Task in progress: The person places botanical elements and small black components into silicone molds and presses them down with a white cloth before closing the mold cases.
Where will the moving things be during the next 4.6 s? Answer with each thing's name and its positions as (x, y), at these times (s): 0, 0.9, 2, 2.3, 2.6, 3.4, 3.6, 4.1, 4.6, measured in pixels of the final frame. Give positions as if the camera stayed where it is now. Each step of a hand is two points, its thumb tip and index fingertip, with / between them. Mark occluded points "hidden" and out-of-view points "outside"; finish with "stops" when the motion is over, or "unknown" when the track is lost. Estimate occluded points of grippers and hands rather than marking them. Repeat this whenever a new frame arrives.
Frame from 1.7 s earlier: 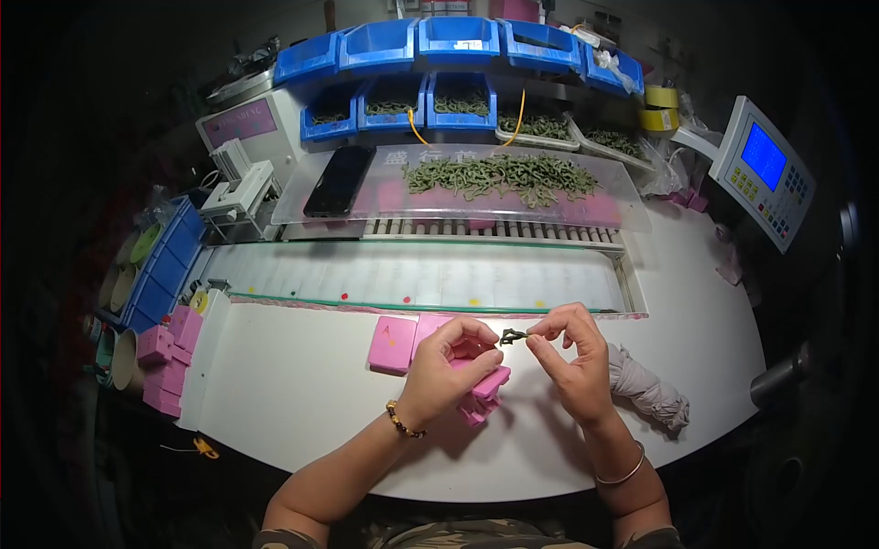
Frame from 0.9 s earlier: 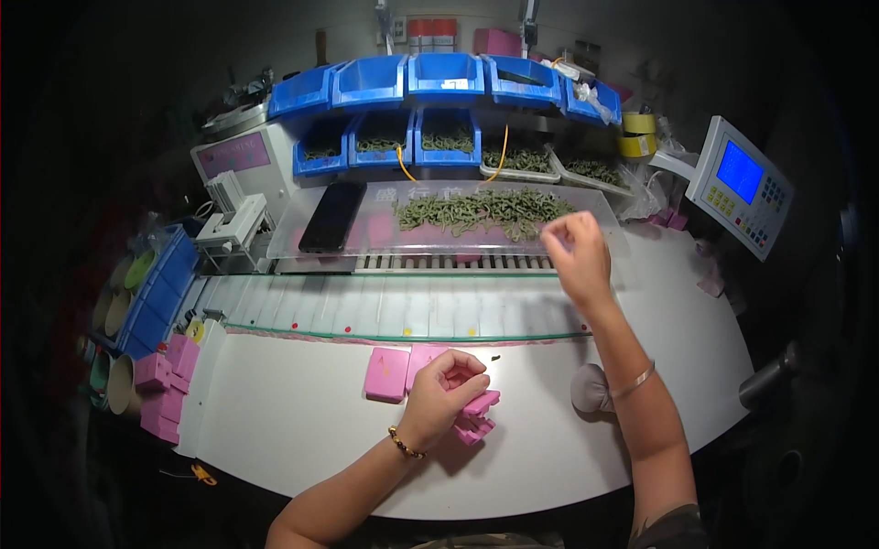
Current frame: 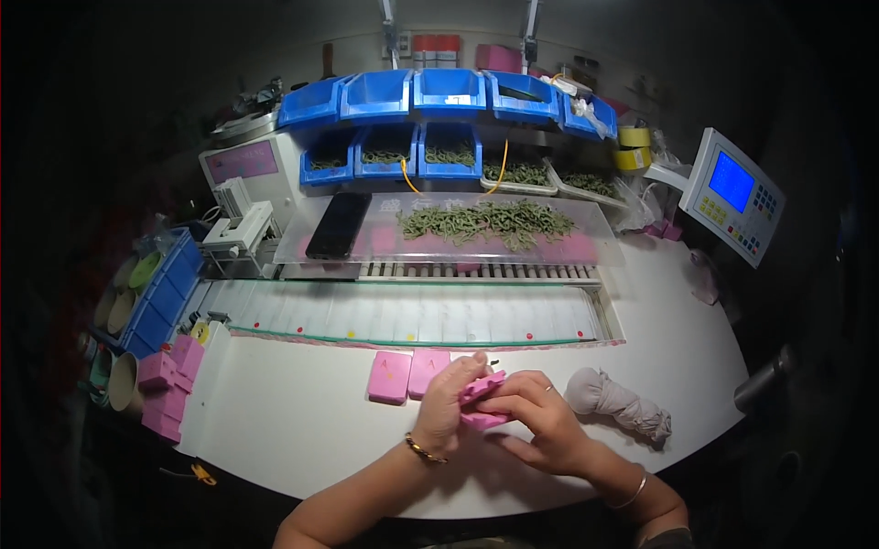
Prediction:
pink silicone mold: (482, 401) (478, 406) (474, 422) (434, 387) (460, 404) (415, 369) (346, 314) (308, 297) (308, 297)
pink silicone mold: (427, 369) (427, 369) (427, 369) (427, 369) (427, 369) (427, 369) (427, 369) (462, 362) (482, 367)
white cloth bundle: (619, 405) (615, 408) (539, 428) (590, 392) (596, 402) stops
left hand: (471, 352)/(483, 371) (453, 358)/(480, 379) (447, 370)/(460, 374) (393, 347)/(446, 355) (451, 384)/(458, 375) (421, 383)/(412, 351) (362, 323)/(340, 308) (404, 314)/(407, 316) (498, 398)/(487, 324)
right hand: (498, 434)/(487, 409) (590, 413)/(582, 379) (544, 441)/(510, 421) (594, 399)/(576, 369) (513, 413)/(510, 362) (468, 389)/(469, 347) (454, 391)/(458, 334) (472, 393)/(475, 331) (477, 398)/(484, 341)

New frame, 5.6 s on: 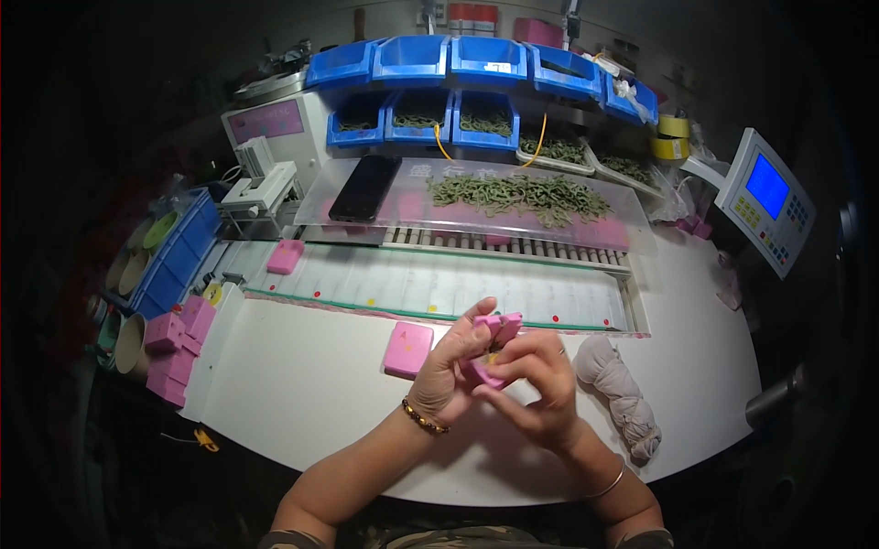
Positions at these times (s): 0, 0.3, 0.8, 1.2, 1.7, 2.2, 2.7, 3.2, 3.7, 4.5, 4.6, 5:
pink silicone mold: (492, 349) (471, 354) (477, 379) (466, 355) (497, 393) stops
small dark green molded piece: hidden (468, 343) (472, 373) (479, 373) (512, 341) (500, 343) (507, 347) (507, 348) (517, 342) stops
left hand: (484, 336)/(497, 305) (454, 302)/(478, 328) (478, 326)/(482, 349) (450, 308)/(474, 327) (516, 351)/(510, 336) (504, 348)/(498, 341) (510, 354)/(507, 345) (509, 355)/(508, 343) (505, 358)/(503, 324) (503, 350)/(500, 331) stops
right hand: (482, 389)/(495, 374) (453, 410)/(459, 394) (486, 375)/(495, 361) (488, 386)/(496, 381) (529, 345)/(529, 336) (522, 350)/(529, 345) (535, 350)/(528, 360) (530, 353)/(528, 357) (530, 353)/(534, 349) (534, 350)/(539, 345) stops

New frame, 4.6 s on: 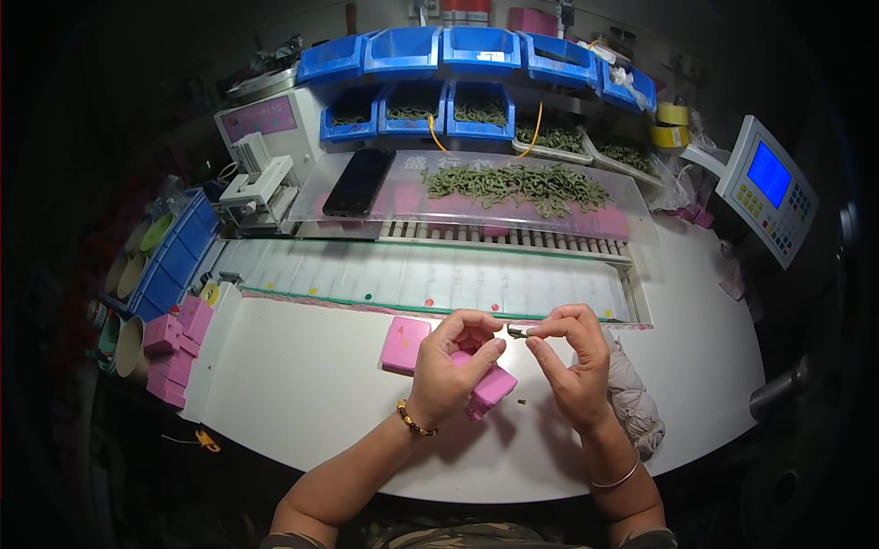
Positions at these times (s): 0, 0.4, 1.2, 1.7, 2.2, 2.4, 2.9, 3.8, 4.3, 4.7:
pink silicone mold: (488, 386) (488, 387) (488, 388) (486, 384) (484, 379) (487, 381) (507, 373) (490, 366) (492, 377) (492, 377)
white cloth bundle: (629, 391) (629, 391) (629, 391) (629, 391) (629, 391) (629, 391) (629, 391) (629, 391) (636, 341) (581, 378)
small dark green molded piece: (516, 332) (517, 335) (517, 335) (520, 313) (545, 167) hidden hidden hidden hidden hidden
left hand: (501, 345)/(498, 325) (500, 344)/(497, 330) (500, 345)/(497, 335) (497, 338)/(493, 336) (485, 331)/(482, 330) (486, 330)/(484, 329) (487, 319)/(503, 342) (472, 313)/(492, 333) (475, 335)/(492, 340) (470, 329)/(486, 331)
right hand: (532, 343)/(537, 337) (533, 342)/(538, 335) (536, 341)/(539, 333) (539, 323)/(542, 316) (541, 169)/(539, 160) (551, 185)/(549, 176) (515, 400)/(511, 377) (575, 391)/(574, 356) (634, 365)/(642, 313) (582, 397)/(564, 369)

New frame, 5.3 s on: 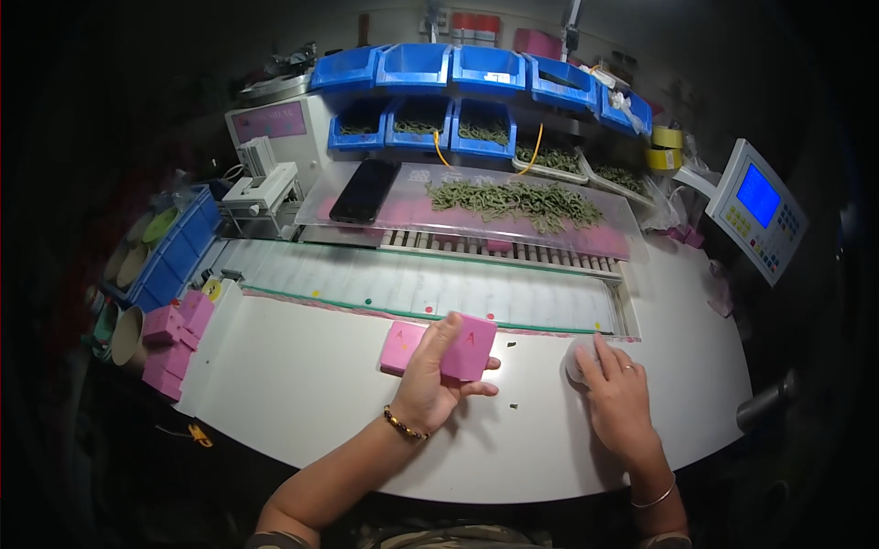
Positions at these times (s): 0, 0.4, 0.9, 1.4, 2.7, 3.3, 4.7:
pink silicone mold: (467, 347) (493, 368) (502, 347) (498, 355) (488, 359) (378, 263) (281, 247)
pink silicone mold: (401, 347) (401, 347) (401, 347) (401, 347) (401, 347) (401, 347) (511, 341)
white cloth bundle: (597, 379) (613, 393) stops
left hand: (446, 311)/(474, 325) (481, 361)/(485, 341) (494, 383)/(467, 354) (490, 375)/(488, 348) (491, 388)/(486, 353) (391, 272)/(362, 256) (512, 369)/(498, 301)
right hand: (602, 386)/(587, 351) (499, 386)/(503, 354) (513, 361)/(524, 341) (514, 362)/(515, 335) (505, 361)/(506, 349) (510, 355)/(509, 332) (529, 356)/(537, 310)

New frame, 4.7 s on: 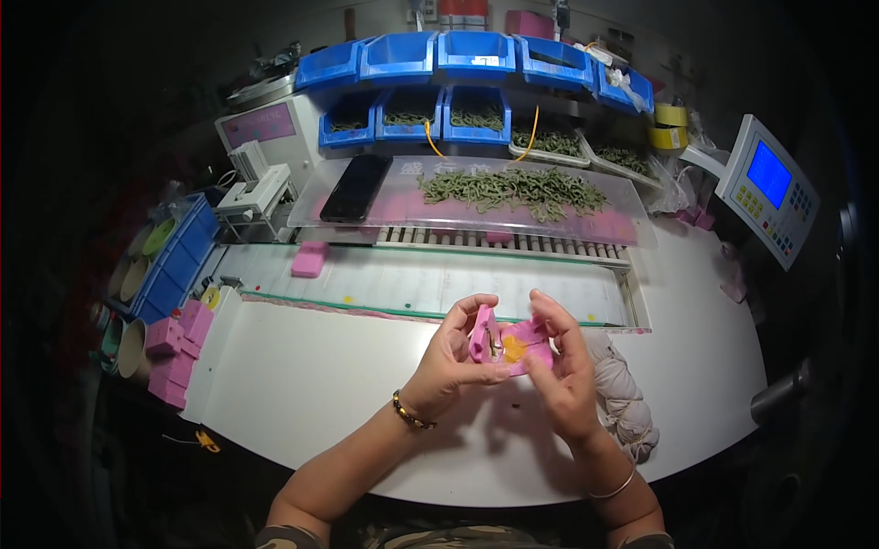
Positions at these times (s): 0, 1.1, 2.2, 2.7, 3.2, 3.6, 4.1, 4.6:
pink silicone mold: (505, 343) (484, 382) (492, 388) (489, 390) (484, 392) stops
small dark green molded piece: (493, 343) (481, 376) (501, 348) (502, 357) (518, 341) stops
left hand: (509, 370)/(495, 298) (470, 324)/(473, 326) (499, 355)/(498, 348) (505, 363)/(508, 346) (509, 368)/(497, 327) (505, 366)/(495, 329) (498, 355)/(490, 334) (494, 360)/(491, 342)
right hand: (528, 356)/(536, 307) (497, 378)/(502, 366) (538, 348)/(528, 362) (524, 352)/(519, 362) (533, 347)/(532, 349) (528, 346)/(529, 350) (527, 348)/(530, 345) (529, 350)/(534, 343)

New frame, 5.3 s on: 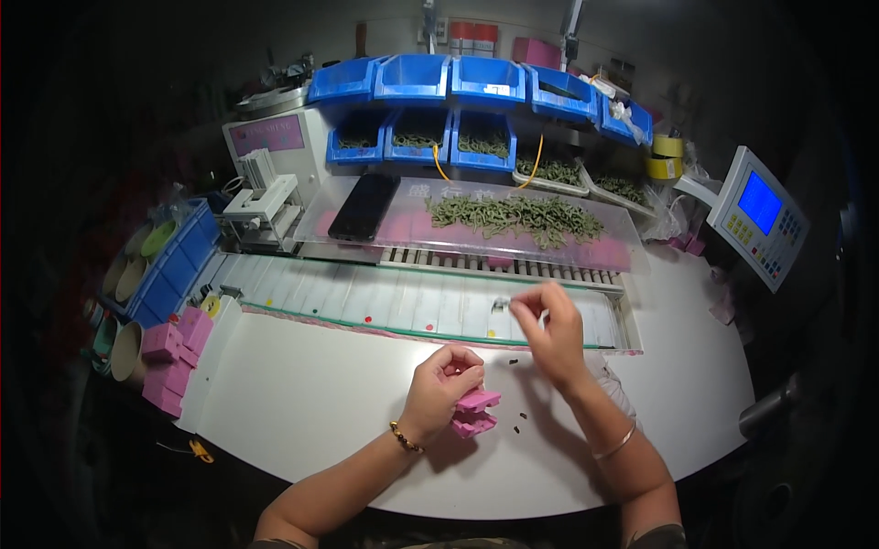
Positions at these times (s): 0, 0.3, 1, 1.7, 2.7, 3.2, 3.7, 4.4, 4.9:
pink silicone mold: (474, 410) (476, 410) (488, 399) (484, 381) (479, 395) (444, 357) (512, 386) (505, 419) (385, 288)
white cloth bundle: (613, 394) (613, 394) (613, 394) (613, 394) (561, 388) (608, 396) (625, 410) stops
left hand: (481, 371)/(479, 363) (482, 369)/(480, 366) (479, 352)/(489, 369) (467, 327)/(494, 349) (452, 343)/(474, 344) (401, 321)/(452, 331) (501, 377)/(506, 362) (475, 440)/(498, 406) (398, 302)/(374, 286)
right hand: (516, 308)/(521, 306) (516, 195)/(522, 198) (494, 429)/(482, 408) (526, 436)/(511, 408) (572, 409)/(549, 371) (618, 409)/(597, 373) (521, 403)/(525, 364) (522, 416)/(517, 391) (511, 453)/(539, 384)

